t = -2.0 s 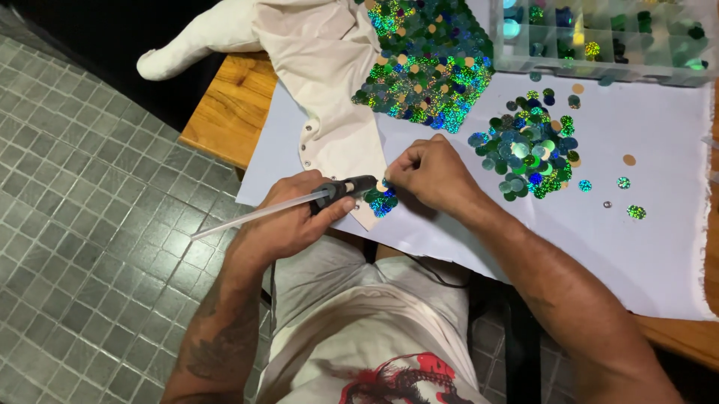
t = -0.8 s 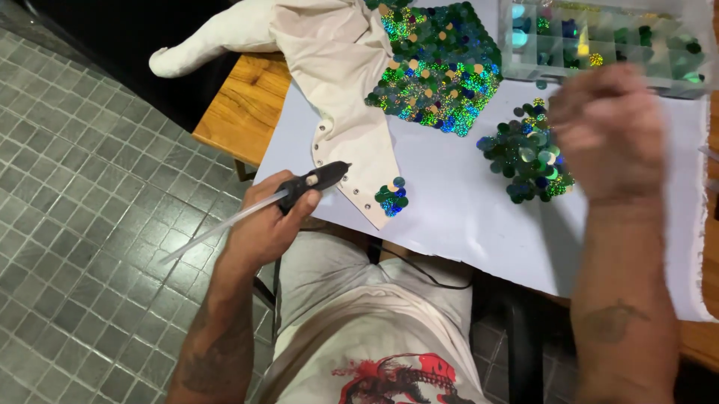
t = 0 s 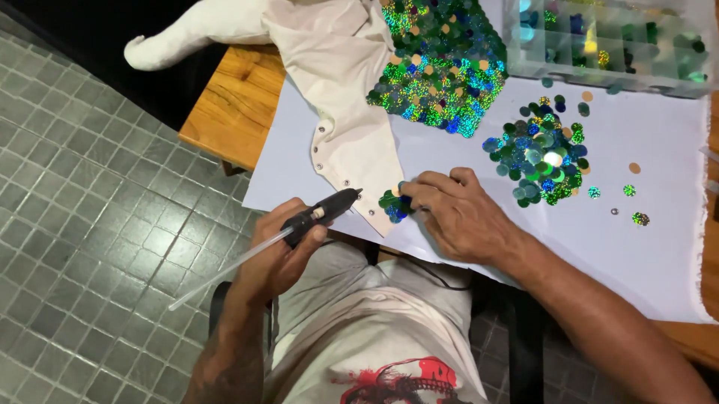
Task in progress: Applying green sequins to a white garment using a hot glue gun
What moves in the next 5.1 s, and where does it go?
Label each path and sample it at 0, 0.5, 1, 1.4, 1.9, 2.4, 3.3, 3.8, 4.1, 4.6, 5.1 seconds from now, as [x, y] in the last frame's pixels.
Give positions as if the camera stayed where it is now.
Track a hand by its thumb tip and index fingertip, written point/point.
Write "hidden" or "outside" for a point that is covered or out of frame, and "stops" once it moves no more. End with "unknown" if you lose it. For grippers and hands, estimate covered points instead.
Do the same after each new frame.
black hot glue gun: [321, 214] [320, 210] [329, 209] [334, 205] [350, 200] [353, 201] [358, 202] [344, 210] [340, 210] [338, 209] [344, 207]
teal glitter sequin: hidden hidden hidden hidden [501, 172] [413, 167] [395, 180] [387, 189] [381, 193] stops
left hand: [324, 227]/[320, 235] [323, 221]/[323, 225] [328, 222]/[327, 223] [336, 219]/[321, 227] [351, 213]/[341, 218] [360, 214]/[336, 220] [369, 210]/[337, 221] [352, 227]/[335, 219] stops
right hand: [421, 210]/[415, 209] [442, 189]/[443, 175] [449, 182]/[462, 158] [550, 119]/[553, 117] [501, 179]/[503, 165] [415, 164]/[415, 163] [402, 176]/[402, 174] [393, 182]/[393, 181] [387, 187]/[388, 186] [383, 193]/[385, 177] [494, 148]/[483, 134]

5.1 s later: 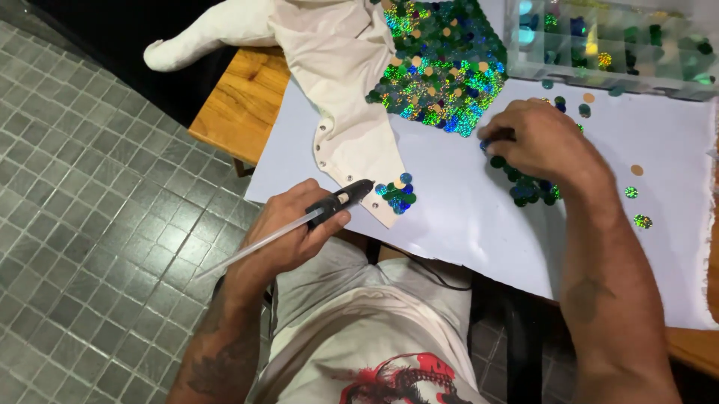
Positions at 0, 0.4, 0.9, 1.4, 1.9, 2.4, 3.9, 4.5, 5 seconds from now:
black hot glue gun: [340, 200] [346, 199] [350, 197] [350, 194] [359, 190] [362, 192] [344, 197] stops
green round sequin: [485, 146] [486, 147] [452, 149] [440, 149] [440, 154] [415, 167] [382, 186] stops
left hand: [344, 215]/[333, 209] [350, 215]/[336, 211] [357, 212]/[345, 204] [357, 208]/[342, 202] [367, 200]/[344, 204] [374, 199]/[341, 209] [351, 210]/[336, 208] stops
right hand: [493, 148]/[483, 135] [497, 149]/[494, 150] [460, 155]/[455, 137] [449, 157]/[449, 152] [447, 147]/[443, 148] [420, 161]/[418, 163] [385, 184]/[389, 179] [429, 161]/[427, 156] [436, 177]/[430, 164]

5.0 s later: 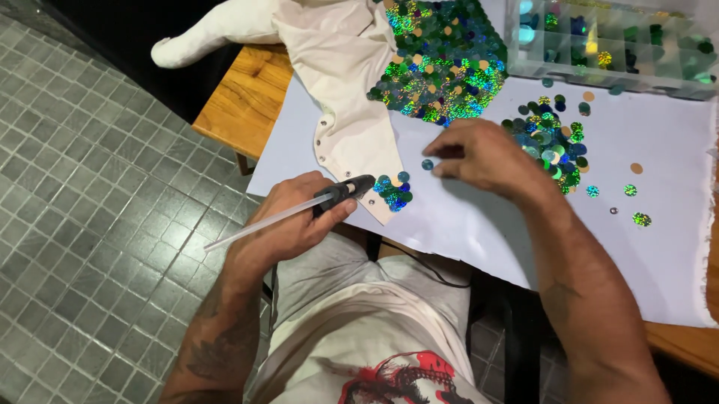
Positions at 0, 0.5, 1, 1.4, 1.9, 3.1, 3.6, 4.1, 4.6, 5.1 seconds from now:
black hot glue gun: [346, 191] [351, 189] [362, 183] [363, 184] [359, 181] [341, 184] [349, 187] [352, 188] [366, 178] [372, 176]
dark teal round sequin: [427, 165] [414, 172] [397, 167] [396, 170] [396, 174] stops
blue-green round sequin: hidden hidden hidden hidden hidden hidden [489, 142] [490, 142] [496, 131] [455, 131]
left hand: [352, 204]/[336, 203] [358, 201]/[341, 199] [369, 191]/[344, 199] [372, 186]/[340, 201] [368, 190]/[343, 198] [348, 196]/[327, 200] [356, 198]/[340, 202] [358, 200]/[342, 201] [372, 187]/[345, 196] [379, 184]/[351, 193]
right hand: [435, 172]/[429, 159] [415, 175]/[417, 172] [402, 166]/[401, 166] [402, 167]/[401, 167] [401, 169]/[399, 170] [398, 168]/[398, 160] [500, 148]/[498, 137] [492, 149]/[492, 138] [504, 140]/[500, 130] [465, 133]/[461, 124]

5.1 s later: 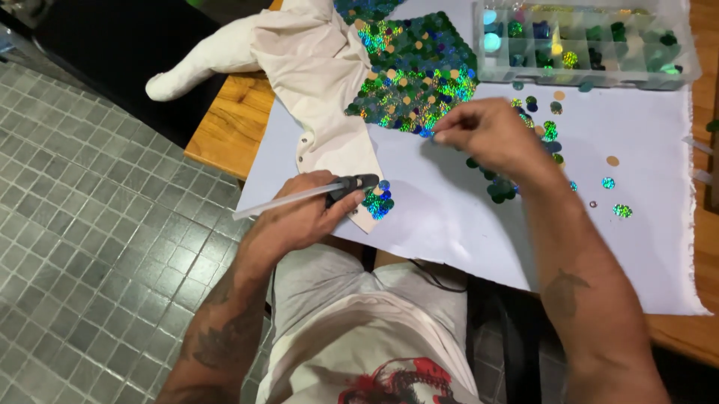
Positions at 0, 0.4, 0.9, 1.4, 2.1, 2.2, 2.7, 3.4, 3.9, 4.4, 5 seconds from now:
black hot glue gun: [353, 185] [353, 185] [349, 189] [337, 190] [330, 193] [329, 195] [326, 197] [315, 190] [326, 181] [330, 186] [334, 184]
blue-green round sequin: [428, 136] [394, 164] [385, 174] [378, 178] [380, 178] [380, 179] [382, 181] [391, 176] stops
left hand: [358, 192]/[334, 203] [360, 189]/[332, 206] [356, 197]/[336, 202] [344, 200]/[331, 199] [337, 202]/[325, 204] [337, 205]/[325, 206] [335, 206]/[323, 206] [320, 203]/[315, 200] [333, 195]/[327, 186] [332, 197]/[338, 181] [339, 197]/[335, 199]
right hand: [438, 137]/[435, 129] [399, 163]/[396, 159] [388, 173]/[386, 172] [381, 180]/[381, 179] [381, 176]/[383, 170] [380, 179]/[384, 172] [382, 182]/[384, 173] [412, 145]/[395, 139] [406, 159]/[383, 154] [494, 98]/[488, 90] [472, 130]/[474, 126]

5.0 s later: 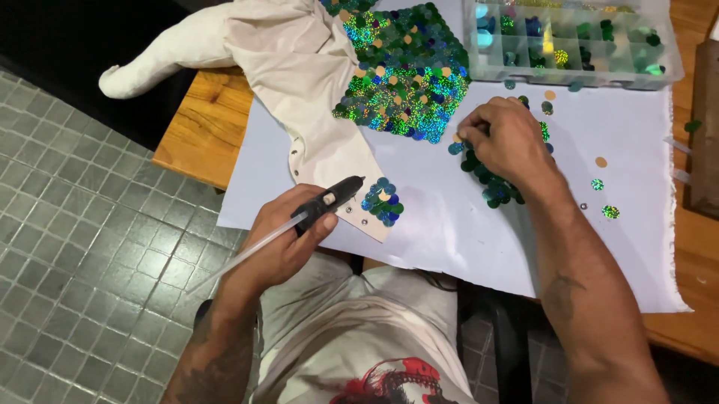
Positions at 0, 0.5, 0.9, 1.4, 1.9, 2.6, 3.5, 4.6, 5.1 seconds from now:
teal round sequin: [455, 148] [454, 150] [455, 149] [455, 157] [375, 178] [370, 188] [356, 203] stops
green shiny sequin: hidden hidden hidden hidden hidden hidden hidden [485, 167] [480, 146]
left hand: [335, 215]/[329, 215] [339, 221]/[329, 222] [344, 223]/[332, 224] [345, 225]/[330, 226] [340, 223]/[321, 224] [341, 217]/[313, 231] [323, 214]/[303, 221] [335, 217]/[320, 217] [331, 221]/[322, 216]
right hand: [464, 133]/[466, 129] [455, 145]/[458, 126] [461, 155]/[460, 137] [456, 157]/[457, 151] [380, 177]/[379, 175] [375, 183]/[374, 183] [359, 196]/[364, 192] [489, 166]/[483, 161] [486, 146]/[477, 140]

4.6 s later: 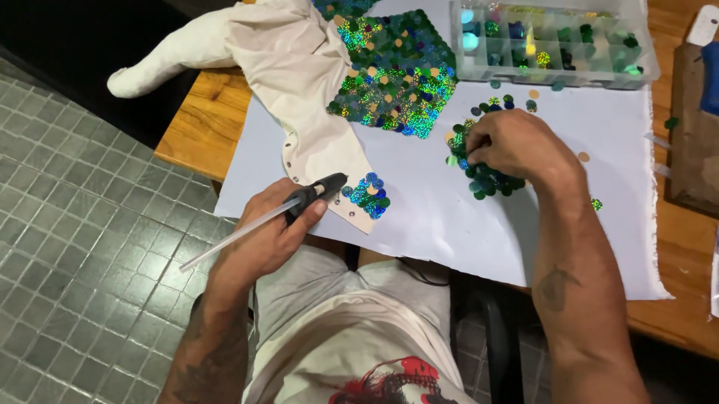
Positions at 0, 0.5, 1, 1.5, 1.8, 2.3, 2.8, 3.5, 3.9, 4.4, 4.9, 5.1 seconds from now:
black hot glue gun: [317, 193] [318, 194] [321, 196] [330, 192] [329, 193] [311, 192] [305, 193] [308, 195] [312, 195] [329, 187] [337, 182] [337, 183]
green shiny sequin: [469, 158] [463, 136] [399, 161] [397, 156] [391, 156] [359, 185] stops
dark blue round sequin: hidden hidden hidden hidden hidden hidden hidden hidden [480, 128] [435, 130] [387, 163] [387, 162]
left hand: [324, 204]/[311, 206] [320, 206]/[312, 205] [329, 206]/[309, 214] [337, 194]/[309, 208] [336, 194]/[305, 211] [322, 200]/[302, 208] [314, 200]/[297, 213] [314, 206]/[301, 209] [315, 206]/[301, 214] [335, 198]/[308, 206] [350, 185]/[320, 202] [352, 187]/[320, 206]
right hand: [474, 159]/[469, 155] [469, 139]/[461, 134] [408, 167]/[402, 159] [402, 158]/[398, 157] [398, 163]/[392, 153] [363, 182]/[363, 182] [355, 185]/[359, 179] [440, 122]/[437, 116] [484, 133]/[481, 121] [437, 128]/[438, 126] [392, 162]/[390, 156] [393, 162]/[390, 157]

